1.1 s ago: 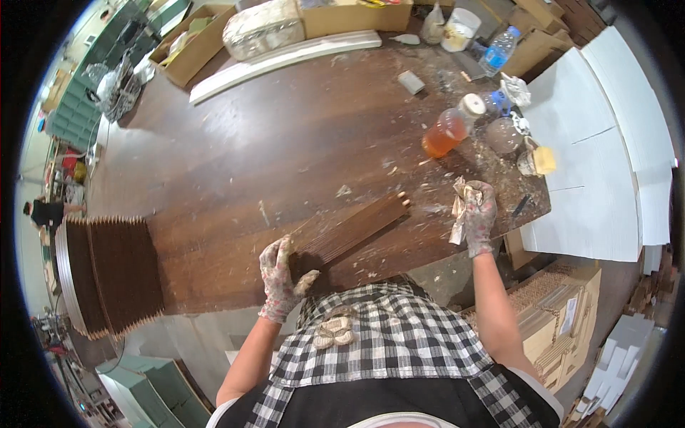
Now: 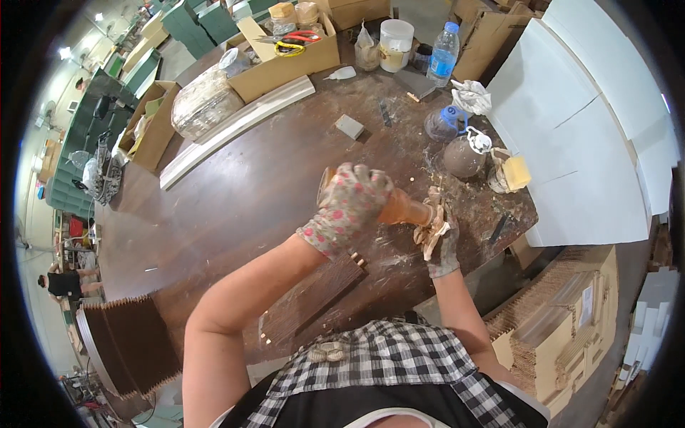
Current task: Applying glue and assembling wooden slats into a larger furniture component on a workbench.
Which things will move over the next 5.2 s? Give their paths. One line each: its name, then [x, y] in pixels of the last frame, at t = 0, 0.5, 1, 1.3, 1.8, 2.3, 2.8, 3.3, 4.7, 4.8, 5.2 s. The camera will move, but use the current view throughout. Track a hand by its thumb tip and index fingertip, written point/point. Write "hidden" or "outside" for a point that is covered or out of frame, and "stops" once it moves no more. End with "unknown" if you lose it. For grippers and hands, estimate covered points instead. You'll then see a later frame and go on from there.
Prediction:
plastic bottle of amber liquid: [392, 204] [398, 201] [379, 192] stops
stained white rag: [431, 226] [431, 203] [409, 275] [341, 277] [369, 263] [359, 278] [376, 268] [380, 270] [389, 266] [391, 259] [390, 267]
left hand: [368, 204]/[378, 185] [393, 218]/[385, 182] [322, 297]/[295, 263] [306, 325]/[285, 300] unknown
right hand: [449, 206]/[435, 200] [445, 175]/[443, 165] [411, 259]/[413, 248] [336, 270]/[338, 262] [373, 247]/[374, 233] [357, 264]/[360, 255] [372, 253]/[379, 245] [372, 250]/[376, 243] [380, 248]/[385, 236] [382, 241]/[386, 231] [379, 247]/[383, 239]

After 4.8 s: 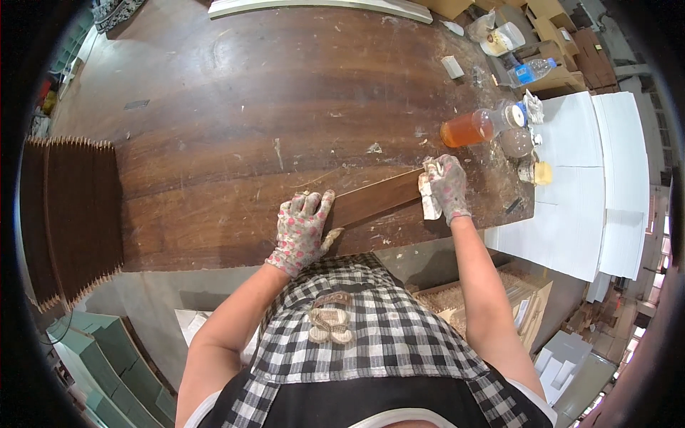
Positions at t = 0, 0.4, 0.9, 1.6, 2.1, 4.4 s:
stained white rag: [430, 190] [431, 196] [432, 198] [345, 209] [326, 225] hidden
bundle of dark wooden slats: [362, 202] [364, 204] [365, 204] [376, 201] [373, 203] [359, 200]
left hand: [336, 234]/[331, 193] [337, 234]/[333, 194] [337, 233]/[333, 193] [322, 241]/[300, 197] [320, 242]/[302, 197] [336, 227]/[322, 185]
right hand: [430, 171]/[436, 164] [428, 175]/[434, 169] [429, 174]/[435, 171] [337, 215]/[336, 203] [324, 234]/[322, 227] [407, 172]/[402, 164]

